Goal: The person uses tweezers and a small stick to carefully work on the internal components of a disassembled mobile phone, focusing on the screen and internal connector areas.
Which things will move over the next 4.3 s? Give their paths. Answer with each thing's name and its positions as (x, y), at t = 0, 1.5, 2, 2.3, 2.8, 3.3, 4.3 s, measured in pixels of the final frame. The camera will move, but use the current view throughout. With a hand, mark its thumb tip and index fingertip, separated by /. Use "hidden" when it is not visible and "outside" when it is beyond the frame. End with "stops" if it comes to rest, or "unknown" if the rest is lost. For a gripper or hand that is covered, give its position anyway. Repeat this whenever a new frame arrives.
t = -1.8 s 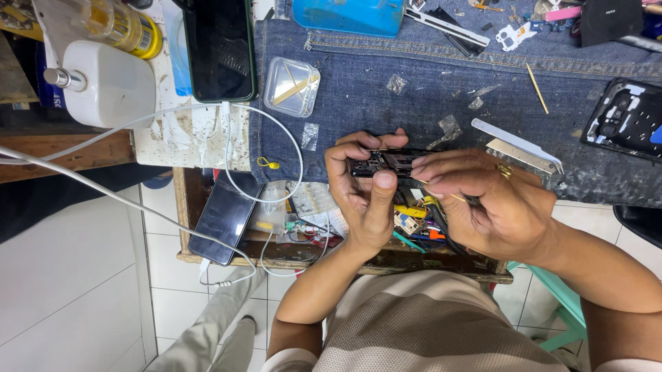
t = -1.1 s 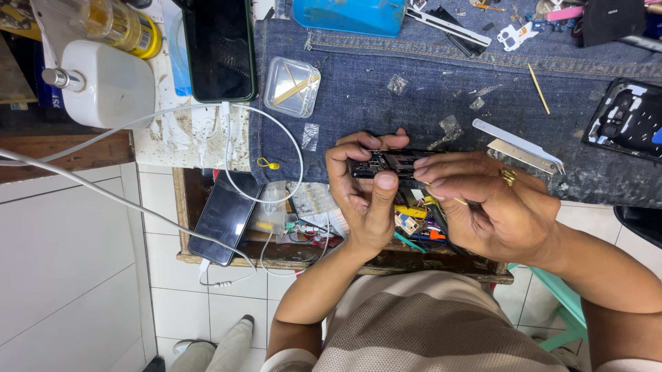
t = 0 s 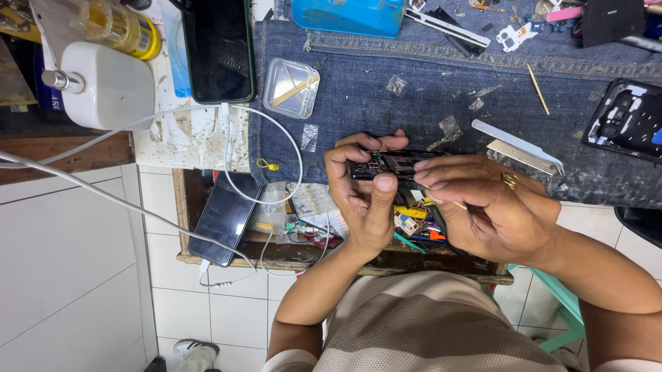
black disassembled phone: (416, 165) (431, 173) (431, 171) (421, 168) (412, 166) stops
short thin wooden stick: (453, 202) hidden hidden hidden (515, 134) stops
right hand: (425, 188)/(439, 185) (492, 126)/(491, 117) (504, 120)/(508, 111) (437, 177)/(451, 166) (416, 191)/(431, 173) (416, 191)/(422, 177) (411, 190)/(423, 175)

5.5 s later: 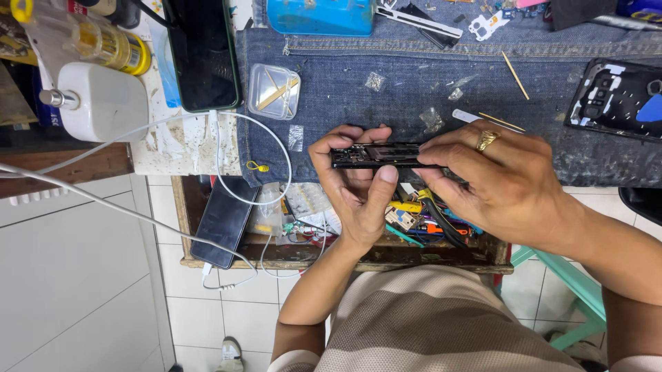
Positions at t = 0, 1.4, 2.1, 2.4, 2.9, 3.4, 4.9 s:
black disassembled phone: (403, 156) (400, 236) (397, 239) (404, 230) (406, 204) (405, 220) (400, 199)
left hand: (390, 168)/(346, 137) (264, 302)/(381, 210) (269, 309)/(377, 221) (270, 282)/(381, 200) (349, 210)/(360, 185) (374, 233)/(373, 205) (394, 188)/(354, 146)
right hand: (422, 173)/(428, 158) (413, 231)/(410, 208) (410, 234)/(412, 215) (415, 229)/(415, 202) (426, 227)/(435, 194) (431, 229)/(434, 215) (444, 179)/(452, 169)

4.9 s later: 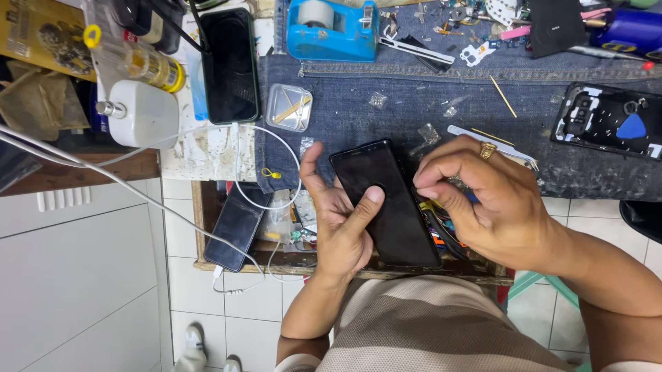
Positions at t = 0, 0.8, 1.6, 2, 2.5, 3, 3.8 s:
black disassembled phone: (386, 205) (398, 213) (392, 207) (397, 208) (399, 211) (398, 206) (392, 202)
left hand: (380, 194)/(346, 158) (400, 203)/(402, 198) (400, 205)/(399, 197) (406, 207)/(405, 201) stops
right hand: (424, 187)/(428, 177) (418, 198)/(417, 184) (411, 200)/(414, 187) (409, 195)/(418, 184) (415, 198)/(423, 184) (418, 199)/(422, 187) (416, 202)/(419, 189)

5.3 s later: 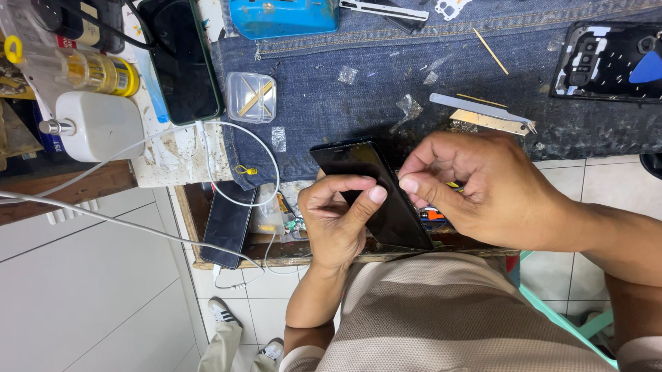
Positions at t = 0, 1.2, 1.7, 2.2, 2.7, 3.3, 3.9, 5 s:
black disassembled phone: (374, 195) (356, 216) (356, 217) (358, 217) (376, 172) (388, 175) stops
left hand: (382, 194)/(370, 183) (238, 222)/(339, 156) (243, 220)/(347, 185) (253, 230)/(345, 193) (418, 209)/(326, 115) (420, 207)/(351, 108) stops
right hand: (409, 186)/(410, 182) (403, 249)/(405, 223) (398, 246)/(398, 224) (399, 250)/(401, 223) (419, 241)/(412, 208) (418, 179)/(411, 174) (418, 176)/(411, 172) (415, 179)/(408, 177)

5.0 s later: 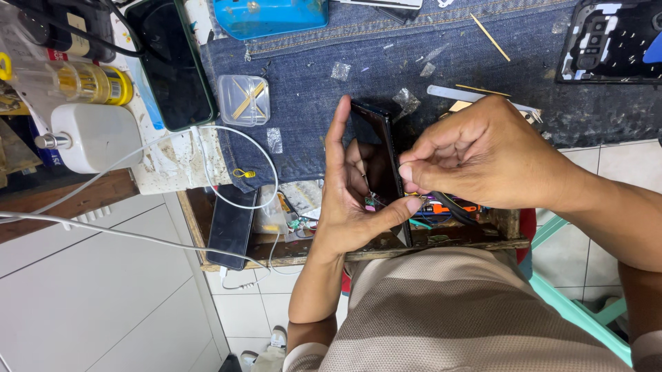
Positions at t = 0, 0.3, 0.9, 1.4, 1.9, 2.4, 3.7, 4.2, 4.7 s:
flat metal cutter blade: (462, 105) (462, 105) (462, 105) (462, 105) (462, 105) (488, 110) (487, 148) (502, 121) (499, 144)
left hand: (417, 200)/(341, 106) (418, 200)/(342, 104) (415, 204)/(340, 104) (415, 203)/(342, 104) (412, 204)/(336, 108) (407, 199)/(331, 107) (423, 196)/(320, 113) (403, 199)/(305, 114) (417, 201)/(315, 118)
right hand: (412, 174)/(405, 173) (412, 172)/(405, 172) (407, 172)/(401, 173) (410, 173)/(400, 170) (497, 91)/(495, 78) (494, 104)/(496, 91) (453, 167)/(472, 143) (504, 127)/(497, 90) (472, 159)/(475, 143)

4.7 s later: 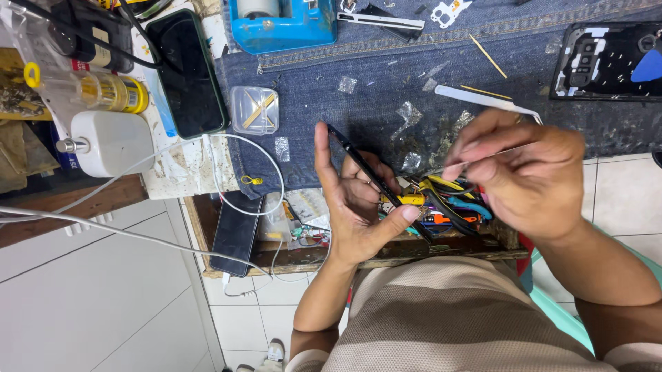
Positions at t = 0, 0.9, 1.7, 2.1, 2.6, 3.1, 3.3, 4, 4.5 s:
black disassembled phone: (380, 183) (378, 185) (379, 187) (381, 186) (380, 185) (394, 197) (395, 197) (394, 194) (394, 200)
flat metal cutter blade: (489, 156) (444, 201) (449, 222) (448, 221) (445, 211) (462, 195) (460, 203) (452, 211) (457, 204)
left hand: (413, 210)/(317, 130) (417, 206)/(311, 148) (414, 203)/(307, 161) (413, 201)/(309, 161) (417, 203)/(311, 158) (415, 219)/(344, 126) (416, 220)/(347, 125) (421, 218)/(342, 132) (418, 222)/(354, 129)
right hand: (464, 170)/(467, 155) (426, 204)/(450, 191) (421, 217)/(444, 200) (422, 220)/(445, 204) (426, 213)/(451, 198) (444, 198)/(466, 185) (439, 202)/(460, 190) (430, 213)/(458, 197) (443, 208)/(463, 191)

